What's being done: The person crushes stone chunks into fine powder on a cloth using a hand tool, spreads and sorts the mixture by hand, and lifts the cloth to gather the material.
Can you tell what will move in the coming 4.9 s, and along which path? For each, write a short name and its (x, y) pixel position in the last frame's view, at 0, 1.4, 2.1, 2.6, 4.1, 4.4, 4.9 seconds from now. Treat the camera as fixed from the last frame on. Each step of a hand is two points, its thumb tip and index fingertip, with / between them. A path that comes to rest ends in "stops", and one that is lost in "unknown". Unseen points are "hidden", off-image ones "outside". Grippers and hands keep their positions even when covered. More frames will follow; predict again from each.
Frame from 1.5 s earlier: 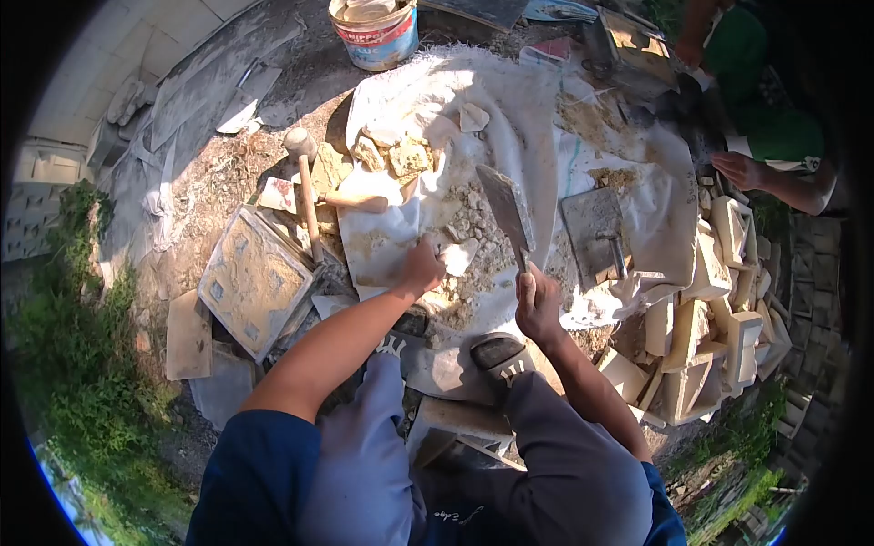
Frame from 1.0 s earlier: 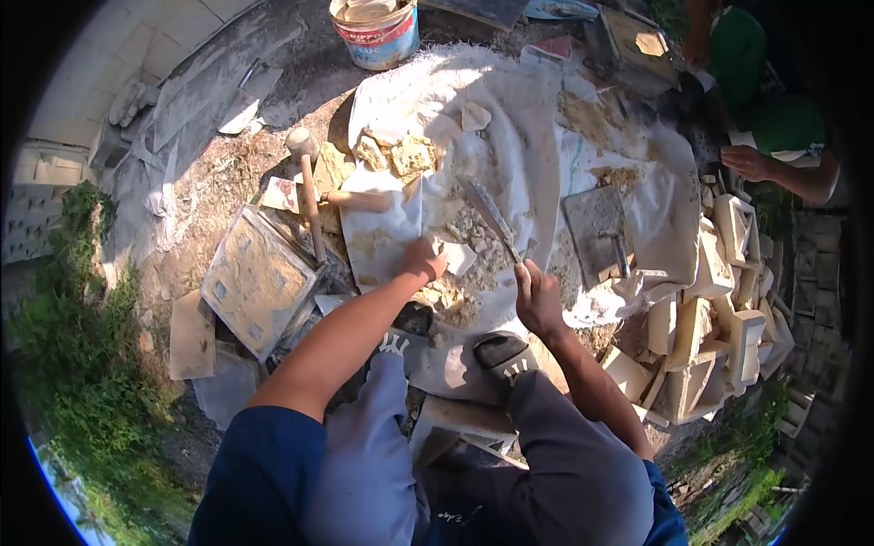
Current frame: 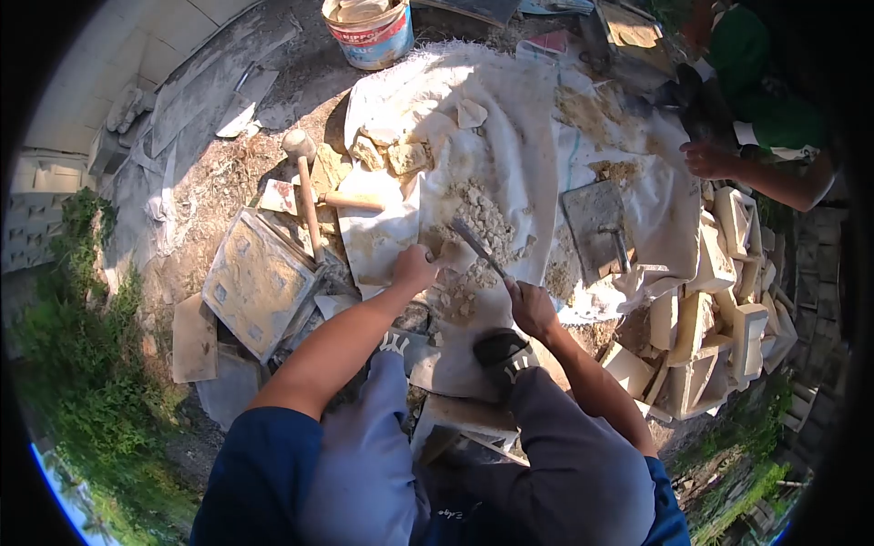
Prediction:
long metal scraper with wide blade: (481, 251) (491, 237) (490, 255) (490, 256) (516, 253) (541, 193) (534, 147)
left hand: (442, 265)/(423, 263) (439, 280)/(431, 270) (451, 303)/(452, 277) (453, 271)/(449, 256) (454, 268)/(453, 248) (451, 281)/(451, 250) (449, 284)/(447, 239)
right hand: (508, 280)/(515, 298) (510, 280)/(519, 293) (514, 288)/(517, 302) (517, 297)/(520, 307) (527, 302)/(533, 305) (555, 257)/(551, 263) (533, 223)/(528, 240)

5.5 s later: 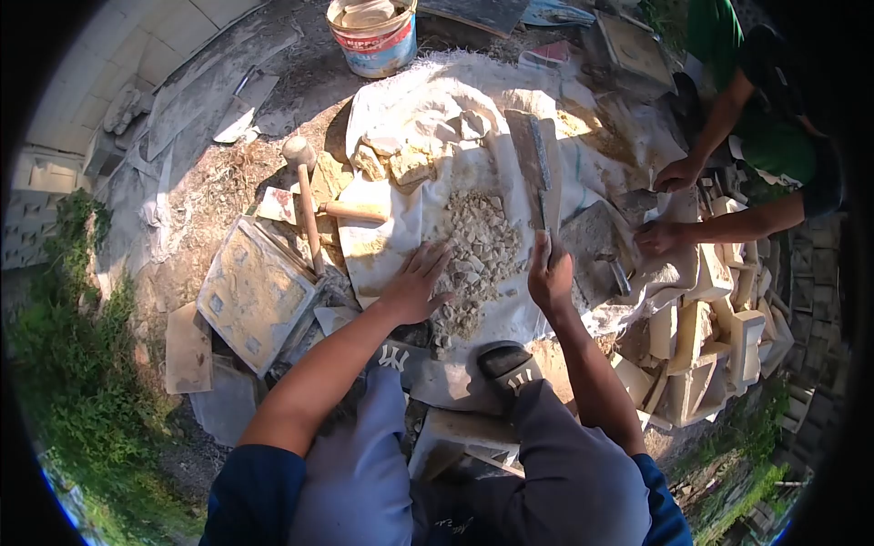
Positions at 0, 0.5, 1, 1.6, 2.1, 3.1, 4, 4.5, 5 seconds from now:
long metal scraper with wide blade: (537, 177) (522, 202) (508, 225) (505, 230) (501, 232) (528, 243) (549, 235) (551, 236) (526, 232)
right hand: (539, 234)/(535, 251) (532, 252)/(533, 260) (529, 255)/(534, 274) (532, 261)/(536, 283) (524, 267)/(526, 286) (542, 278)/(544, 301) (548, 273)/(546, 289) (550, 276)/(545, 295) (563, 269)/(566, 283)

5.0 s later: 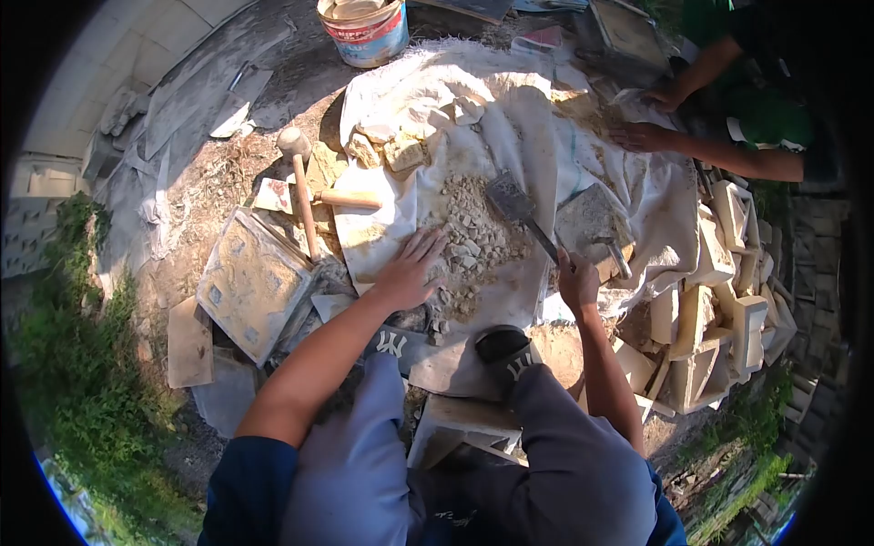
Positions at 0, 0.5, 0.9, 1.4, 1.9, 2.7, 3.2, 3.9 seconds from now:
mallet with wooden handle: (300, 182) (300, 182) (300, 182) (298, 173) (296, 168) (326, 163) (340, 174) (340, 174)
trowel with thick wooden handle: (350, 198) (350, 198) (350, 198) (350, 198) (349, 198) (473, 186) (481, 216) (481, 216)
left hand: (442, 281)/(441, 235) (424, 252)/(420, 219) (373, 227)/(366, 210) (321, 203)/(296, 187) (302, 206)/(281, 179) (320, 203)/(310, 186) (202, 244)/(195, 238) (206, 236)/(204, 244)
right hand: (560, 252)/(564, 266) (553, 248)/(546, 223) (475, 187)/(458, 168) (404, 197)/(387, 182) (342, 209)/(340, 190) (454, 201)/(474, 191) (339, 166)/(336, 143) (255, 198)/(258, 194)

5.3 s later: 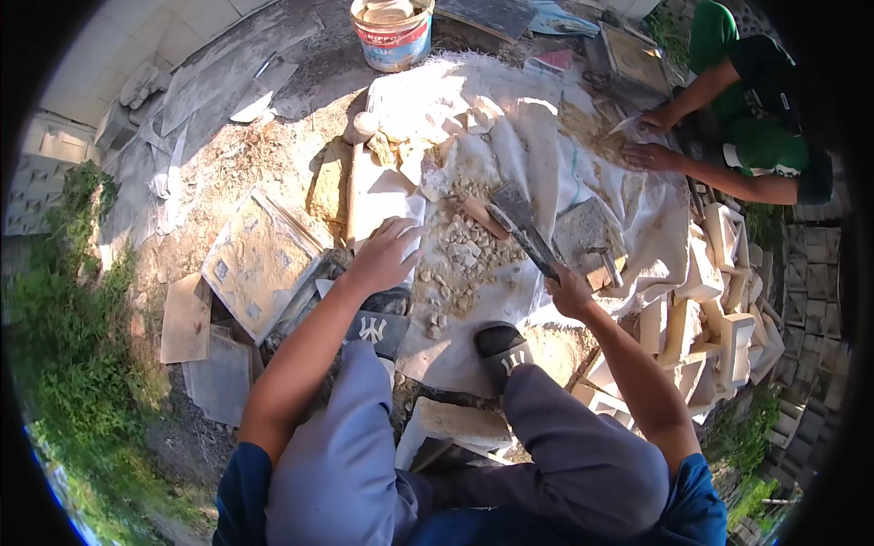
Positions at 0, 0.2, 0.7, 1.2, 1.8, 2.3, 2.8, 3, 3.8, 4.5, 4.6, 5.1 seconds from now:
small green-handled scraper: (527, 239) (518, 232) (513, 230) (484, 257) (491, 241) (474, 259) (486, 249) (469, 247) (477, 255) (481, 258) (472, 261) (486, 264)
left hand: (419, 253)/(425, 229) (426, 256)/(431, 231) (439, 285)/(444, 257) (456, 259)/(457, 252) (437, 302)/(450, 259) unknown
right hand: (546, 279)/(549, 272) (529, 257)/(540, 256) (518, 251)/(531, 270) (503, 282)/(514, 299) (502, 265)/(511, 280) (486, 274)/(497, 283) (486, 271)/(496, 280) (483, 269)/(496, 275) (491, 274)/(501, 277) (490, 280)/(498, 288) stops

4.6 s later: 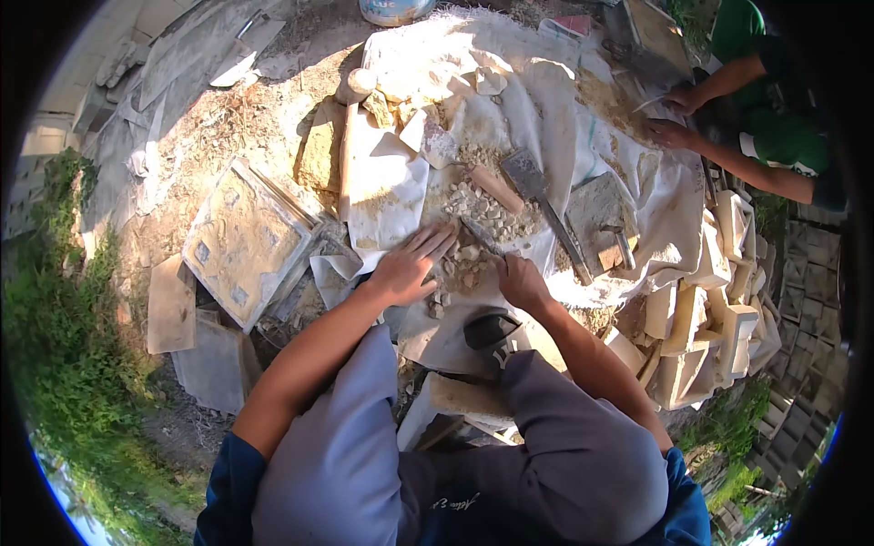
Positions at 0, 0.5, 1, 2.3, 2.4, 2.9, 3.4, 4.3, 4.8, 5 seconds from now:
small green-handled scraper: (479, 235) (495, 238) (526, 231) (511, 235) (511, 224) (517, 225) (527, 245) (525, 272) (500, 244) (503, 234)
right hand: (496, 258)/(509, 264) (502, 258)/(510, 263) (519, 256)/(519, 270) (526, 263)/(532, 271) (530, 257)/(534, 267) (542, 261)/(545, 281) (543, 274)/(549, 293) (546, 301)/(551, 320) (518, 280)/(525, 280) (526, 265)/(531, 274)

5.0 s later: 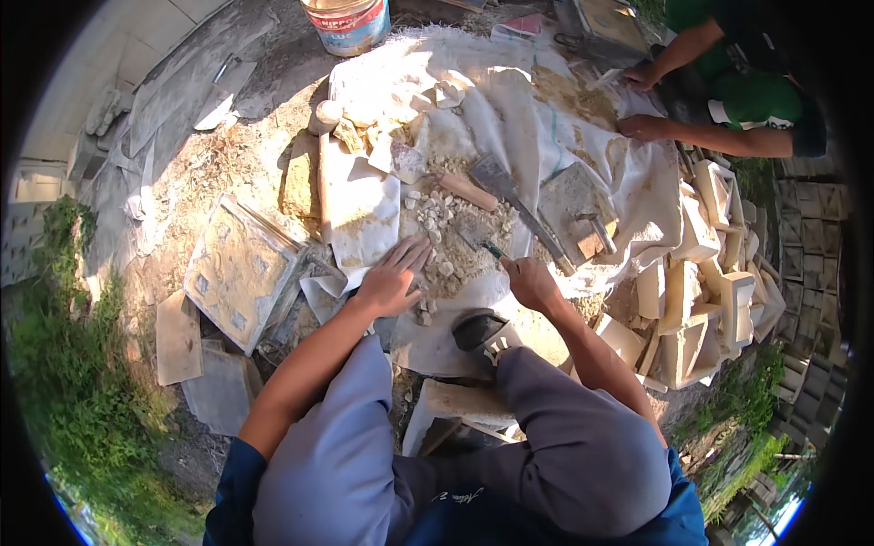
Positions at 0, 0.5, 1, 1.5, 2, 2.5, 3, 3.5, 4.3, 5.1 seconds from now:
small green-handled scraper: (477, 236) (462, 245) (446, 236) (453, 200) (442, 181) (466, 195) (467, 184) (461, 179) (452, 242) (486, 223)
left hand: (421, 291)/(428, 244) (421, 298)/(434, 258) (425, 297)/(415, 242) (425, 298)/(415, 244) (425, 294)/(409, 239) (424, 293)/(407, 238) unknown
right hand: (501, 262)/(510, 272) (488, 271)/(502, 285) (468, 265)/(479, 275) (476, 245)/(483, 257) (470, 231)/(478, 243) (487, 246)/(491, 251) (484, 242)/(491, 247) (481, 238)/(488, 250) (485, 263)/(498, 280) (499, 275)/(505, 276)

